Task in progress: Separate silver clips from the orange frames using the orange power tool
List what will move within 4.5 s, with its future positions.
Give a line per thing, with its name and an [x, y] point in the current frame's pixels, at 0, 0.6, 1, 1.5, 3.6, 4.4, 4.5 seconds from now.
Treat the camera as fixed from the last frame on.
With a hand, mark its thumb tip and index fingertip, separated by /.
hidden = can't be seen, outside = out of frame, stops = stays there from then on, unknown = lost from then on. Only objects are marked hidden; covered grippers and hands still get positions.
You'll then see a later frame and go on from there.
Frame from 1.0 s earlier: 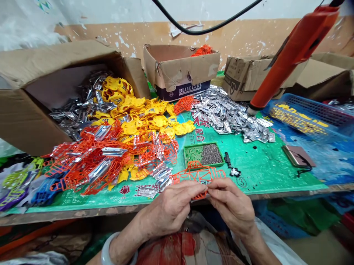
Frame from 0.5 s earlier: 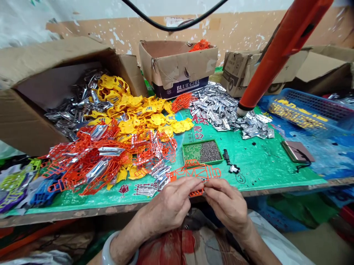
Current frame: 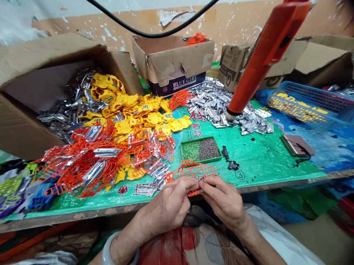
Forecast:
orange electric screwdriver: [265, 55] [265, 55] [265, 55] [265, 55] hidden [216, 103] [216, 103]
orange plastic lattice frame: [192, 174] [198, 178] [200, 178] [196, 178] [176, 183] [181, 179] [181, 179]
silver clip: hidden [190, 193] [198, 189] hidden [176, 176] [181, 172] [181, 172]
left hand: [185, 195]/[200, 182] [179, 203]/[188, 199] [187, 200]/[193, 198] [185, 199]/[192, 199] [179, 181]/[180, 187] [183, 172]/[189, 181] [183, 173]/[190, 182]
right hand: [204, 191]/[198, 186] [212, 193]/[207, 192] [212, 195]/[207, 193] [209, 197]/[203, 195] unknown

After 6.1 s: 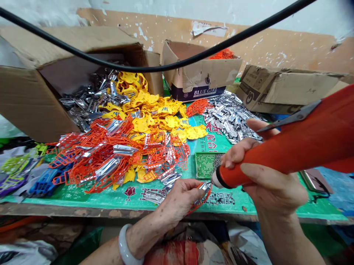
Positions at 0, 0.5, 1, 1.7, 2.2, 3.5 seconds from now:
orange electric screwdriver: [293, 146] [291, 147] [301, 156] [256, 123] [251, 123] [287, 167]
silver clip: [203, 189] [204, 191] [205, 192] [204, 187] [208, 190] [209, 195]
left hand: [207, 190]/[209, 198] [208, 193]/[212, 198] [207, 197]/[210, 202] [209, 191]/[204, 198] [211, 192]/[212, 199] [204, 196]/[220, 189]
right hand: [244, 164]/[252, 123] [238, 168]/[245, 128] [231, 176]/[241, 143] [223, 134]/[228, 131] [220, 135]/[227, 125] [263, 178]/[269, 127]

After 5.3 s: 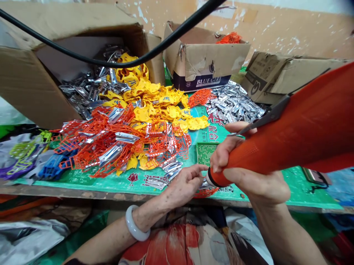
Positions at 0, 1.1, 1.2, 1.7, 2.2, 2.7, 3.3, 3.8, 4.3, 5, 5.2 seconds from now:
orange electric screwdriver: [288, 136] [342, 82] [300, 110] stops
orange plastic lattice frame: [205, 191] [224, 176] [220, 175] [202, 183] [159, 185] [166, 185] [193, 180] [200, 177] [199, 177] [201, 184] [202, 184]
silver clip: [205, 184] [223, 188] [223, 190] hidden hidden hidden hidden hidden hidden hidden hidden
silver clip: hidden hidden hidden hidden hidden [182, 183] [201, 168] [204, 163] [205, 163] [211, 166] [205, 171]
left hand: [207, 181]/[215, 171] [204, 190]/[223, 188] [206, 194]/[224, 193] [210, 207]/[213, 189] [153, 170]/[160, 175] [160, 171]/[167, 172] [189, 168]/[194, 173] [199, 172]/[201, 173] [198, 170]/[201, 174] [199, 173]/[202, 178] [200, 171]/[203, 176]
right hand: [222, 167]/[223, 140] [267, 133]/[315, 112] [253, 146]/[260, 132] [214, 185]/[209, 177] [183, 182]/[180, 178] [185, 184]/[182, 188] [203, 173]/[202, 175] [206, 168]/[202, 171] [203, 171]/[197, 166] [217, 175]/[215, 167] [211, 183]/[206, 175]

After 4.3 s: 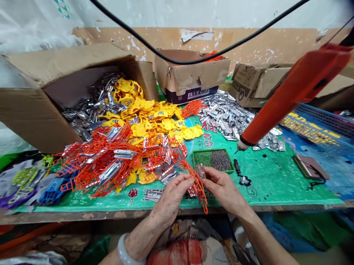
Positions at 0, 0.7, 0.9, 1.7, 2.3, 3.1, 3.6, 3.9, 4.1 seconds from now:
orange plastic lattice frame: [196, 185] [199, 192] [198, 192] [201, 196] [202, 200] [204, 205] stops
silver clip: hidden hidden hidden [194, 212] [193, 211] [198, 223] stops
silver clip: [201, 172] [206, 174] [200, 179] [210, 178] [202, 180] [198, 187] stops
left hand: [194, 179]/[198, 183] [195, 181]/[199, 187] [196, 180]/[200, 184] [200, 194]/[205, 203] [194, 191]/[198, 173] [198, 194]/[202, 192] [202, 200]/[200, 197] stops
right hand: [200, 180]/[194, 174] [212, 182]/[209, 174] [207, 190]/[200, 183] [212, 182]/[210, 180] [208, 179]/[205, 176] [210, 186]/[205, 187] [208, 189]/[206, 193] stops

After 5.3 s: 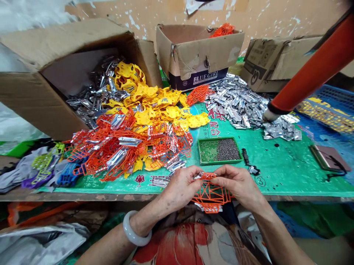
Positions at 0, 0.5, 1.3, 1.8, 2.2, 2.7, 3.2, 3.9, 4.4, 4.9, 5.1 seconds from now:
orange plastic lattice frame: [210, 194] [212, 192] [213, 190] [211, 193] [209, 195] [211, 198] [211, 195] [196, 170] [206, 167] [219, 181] [220, 179]
silver clip: [205, 176] [208, 174] [212, 171] [210, 174] [208, 176] [211, 177] [212, 176] [200, 172] [207, 179] [204, 183] [202, 184]
left hand: [202, 181]/[207, 180] [200, 179]/[208, 178] [203, 175]/[207, 175] [202, 178]/[204, 181] [204, 180]/[204, 183] [208, 179]/[206, 185] [209, 180]/[211, 179] [206, 180]/[208, 192] [205, 185]/[204, 196] [204, 203]/[210, 193] [205, 199]/[209, 189]
right hand: [212, 178]/[213, 178] [213, 178]/[213, 177] [216, 176]/[215, 173] [214, 177]/[212, 172] [212, 179]/[211, 183] [213, 181]/[212, 181] [218, 179]/[216, 181] [217, 204]/[202, 191] [226, 193]/[222, 183] [224, 202]/[217, 201] [219, 200]/[213, 193]

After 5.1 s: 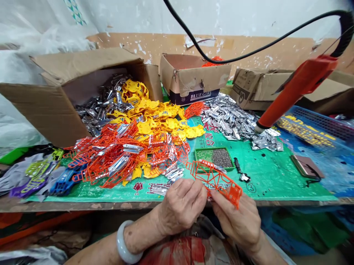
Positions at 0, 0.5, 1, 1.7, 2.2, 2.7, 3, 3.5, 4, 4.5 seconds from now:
orange electric screwdriver: [296, 90] [296, 90] [296, 90] [235, 109] [230, 113] [229, 114] [230, 114] [245, 123] [241, 127] [240, 131]
orange plastic lattice frame: [216, 181] [199, 176] [196, 183] [203, 182] [204, 182] [204, 182] [205, 181] [203, 181] [202, 183] [203, 184]
silver clip: [200, 187] [197, 190] [196, 178] [202, 179] [203, 179] [203, 179] stops
left hand: [203, 200]/[206, 191] [196, 194]/[199, 200] [197, 181]/[197, 186] [205, 179]/[201, 187] [205, 180]/[201, 187] [204, 180]/[201, 188] [204, 180]/[202, 187] [204, 178]/[201, 184] [205, 179]/[202, 184] [204, 179]/[204, 185]
right hand: [215, 202]/[210, 193] [200, 192]/[195, 197] [308, 101]/[282, 111] [213, 127]/[219, 114] [210, 128]/[220, 114] [210, 129]/[217, 116] [209, 129]/[214, 119] [239, 134]/[243, 113] [227, 146]/[231, 118] [220, 151]/[224, 130]

